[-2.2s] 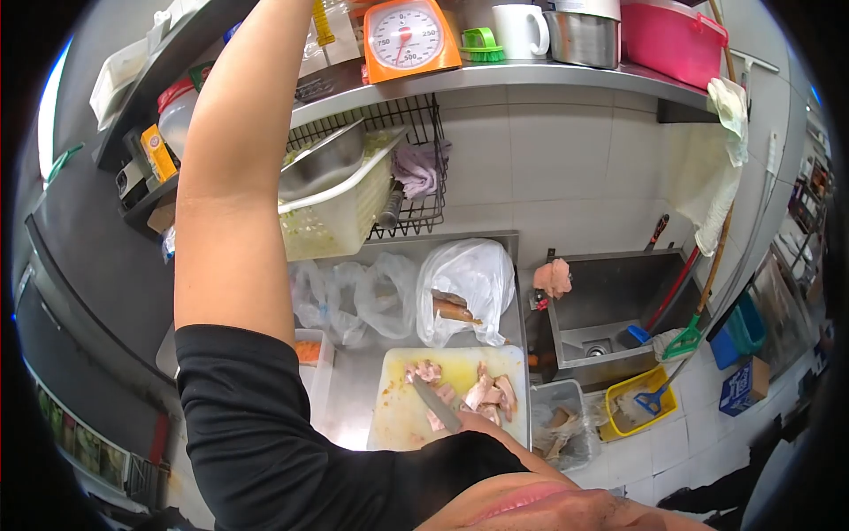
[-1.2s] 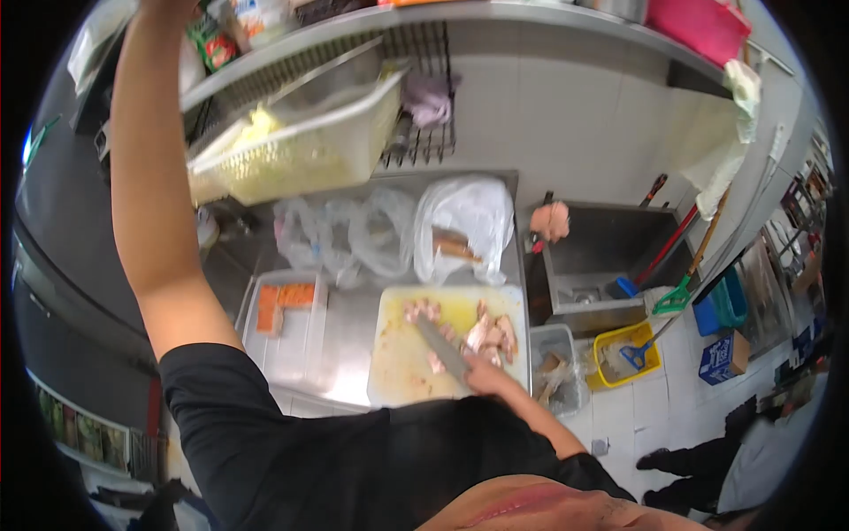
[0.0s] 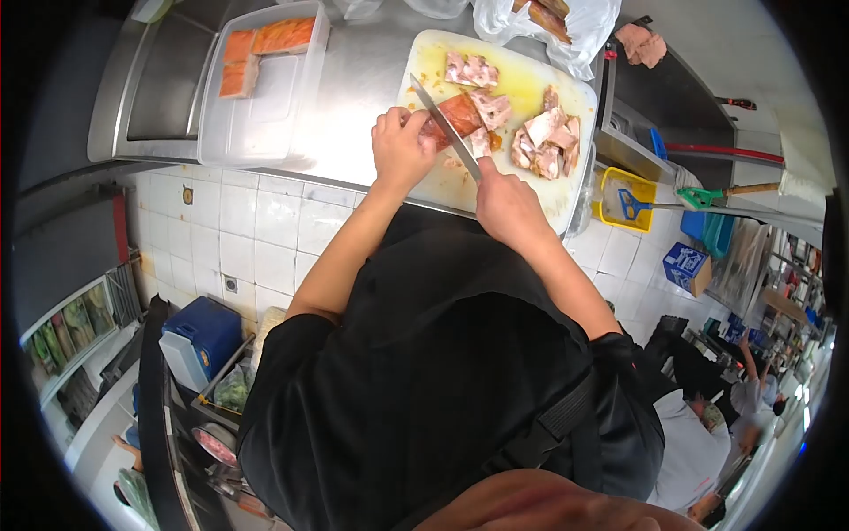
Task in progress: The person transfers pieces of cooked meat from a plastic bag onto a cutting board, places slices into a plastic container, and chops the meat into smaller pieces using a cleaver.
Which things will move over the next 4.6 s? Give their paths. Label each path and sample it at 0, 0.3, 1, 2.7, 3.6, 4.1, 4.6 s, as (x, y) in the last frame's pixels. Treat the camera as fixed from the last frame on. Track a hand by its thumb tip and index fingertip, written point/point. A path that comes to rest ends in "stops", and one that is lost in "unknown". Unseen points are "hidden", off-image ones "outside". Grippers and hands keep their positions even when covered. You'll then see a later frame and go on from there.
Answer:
steel cleaver: (448, 130) (455, 145) (447, 126) hidden hidden hidden (541, 109)
right hand: (489, 190)/(489, 177) (497, 206)/(497, 192) (493, 172)/(489, 158) unknown

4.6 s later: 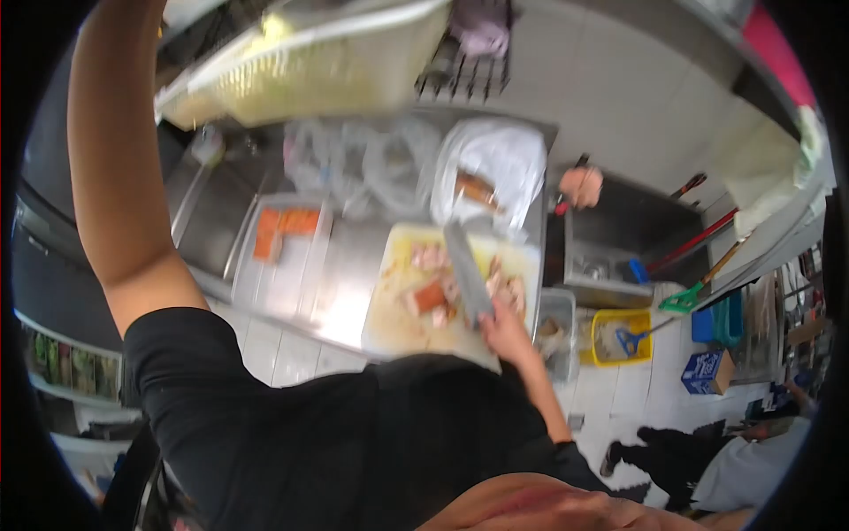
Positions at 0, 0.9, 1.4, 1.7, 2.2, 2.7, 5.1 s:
steel cleaver: (470, 277) (411, 310) (409, 319) (413, 317) (394, 299) (481, 274) (513, 298)
roast pork chunk with pale side: hidden (395, 321) (398, 327) (396, 326) (396, 325) (368, 315) hidden
left hand: (306, 13)/outside (391, 319)/(383, 304) (394, 324)/(390, 312) (394, 325)/(389, 313) (393, 326)/(388, 314) (361, 314)/(365, 298) unknown
right hand: (481, 316)/(484, 307) (436, 349)/(439, 340) (424, 345)/(424, 334) (430, 348)/(436, 341) (416, 342)/(417, 331) (490, 319)/(496, 302) (508, 341)/(517, 322)

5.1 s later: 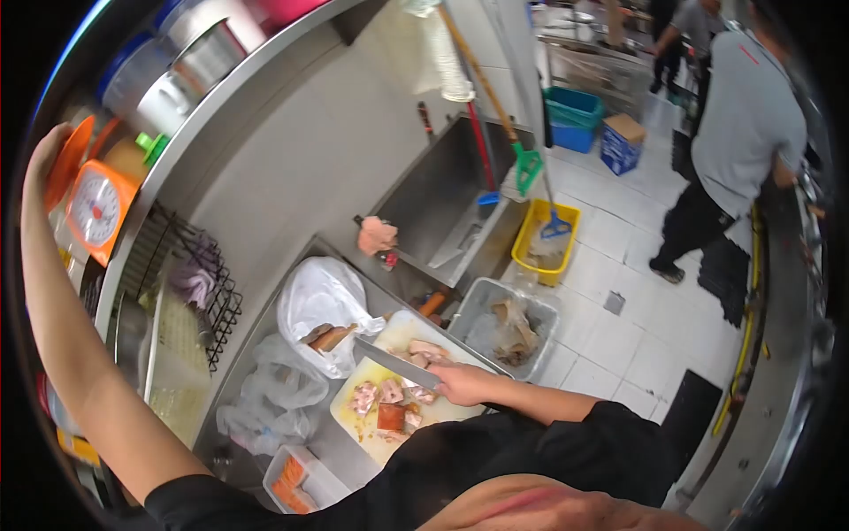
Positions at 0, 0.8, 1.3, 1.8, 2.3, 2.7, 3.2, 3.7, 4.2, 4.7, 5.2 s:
steel cleaver: (402, 366) (369, 433) (377, 429) (380, 433) (394, 427) (408, 396) (425, 365) (413, 430) (409, 411) (417, 417) (409, 409)
roast pork chunk with pale side: hidden (254, 510) (289, 514) (306, 493) stops
roast pork block with orange skin: (390, 418) (390, 418) (390, 418) (390, 418) (390, 418) (390, 418) (393, 408) (335, 443) (333, 467) (288, 441) hidden
right hand: (437, 386)/(427, 370) (408, 445)/(399, 434) (405, 445)/(403, 436) (414, 450)/(411, 438) (429, 448)/(426, 437) (443, 421)/(441, 409) (455, 387)/(453, 375) (446, 426)/(440, 419) (440, 412)/(435, 403) (440, 418)/(429, 407) unknown

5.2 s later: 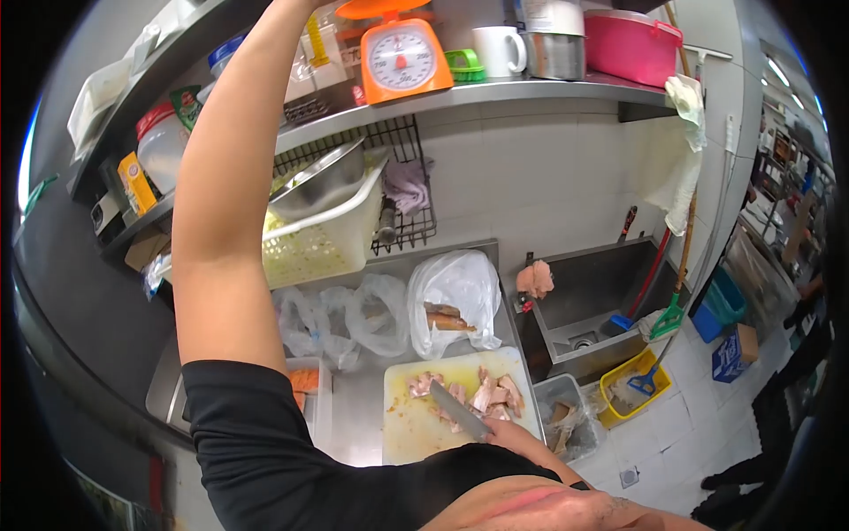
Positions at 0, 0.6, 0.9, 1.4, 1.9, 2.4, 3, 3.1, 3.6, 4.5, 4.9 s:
steel cleaver: (461, 422) (462, 409) (462, 410) (464, 412) (463, 412) (449, 421) (431, 419) (423, 412) stops

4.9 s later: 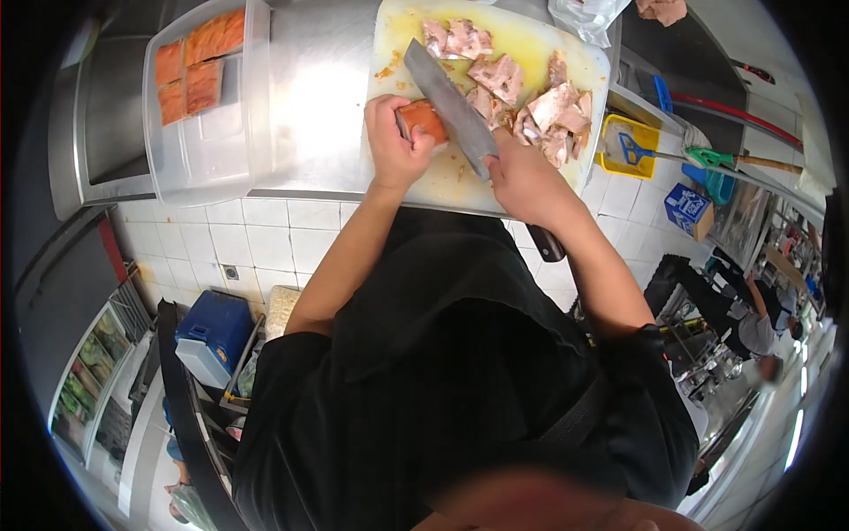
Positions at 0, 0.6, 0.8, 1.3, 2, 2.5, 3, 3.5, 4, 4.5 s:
steel cleaver: (454, 110) (439, 92) (444, 100) (445, 106) (516, 138) (503, 145) (505, 120) (468, 141) (444, 115) (450, 131)
roast pork block with orange skin: (423, 122) (423, 122) (424, 122) (416, 121) (448, 166) (436, 149) (445, 137) (429, 141) stops
left hand: (416, 130)/(406, 101) (415, 129)/(405, 99) (418, 132)/(408, 103) (412, 126)/(400, 99) (447, 193)/(428, 139) (433, 183)/(441, 148) (440, 135)/(418, 127) (412, 121)/(399, 126) (426, 140)/(414, 116) (432, 142)/(424, 119)
right hand: (491, 156)/(500, 147) (476, 128)/(478, 119) (484, 140)/(480, 127) (478, 154)/(488, 144) (542, 188)/(544, 161) (528, 198)/(533, 173) (525, 182)/(532, 163) (503, 196)/(506, 176) (491, 176)/(490, 157) (492, 189)/(489, 172)

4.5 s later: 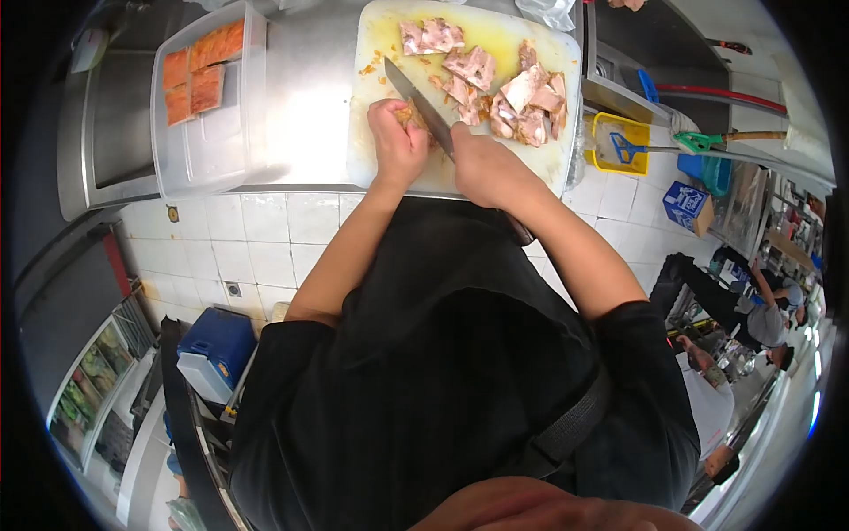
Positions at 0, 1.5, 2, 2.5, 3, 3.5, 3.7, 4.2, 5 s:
steel cleaver: (424, 110) (440, 140) (434, 110) (420, 107) (420, 106) (432, 118) (447, 139) (459, 150) (455, 145)
roast pork block with orange skin: (413, 121) (412, 126) (407, 131) (408, 131) (406, 133) (413, 130) (413, 131) (412, 134) (404, 135)
left hand: (412, 127)/(403, 105) (408, 125)/(390, 107) (403, 129)/(387, 112) (406, 131)/(385, 119) (403, 135)/(383, 125) (410, 130)/(390, 124) (408, 130)/(388, 123) (405, 130)/(386, 122) (395, 134)/(379, 127)
right hand: (468, 161)/(465, 148) (477, 191)/(474, 173) (455, 158)/(461, 144) (448, 166)/(450, 146) (450, 160)/(455, 143) (467, 175)/(466, 160) (485, 193)/(483, 175) (497, 206)/(495, 190) (491, 199)/(493, 181)

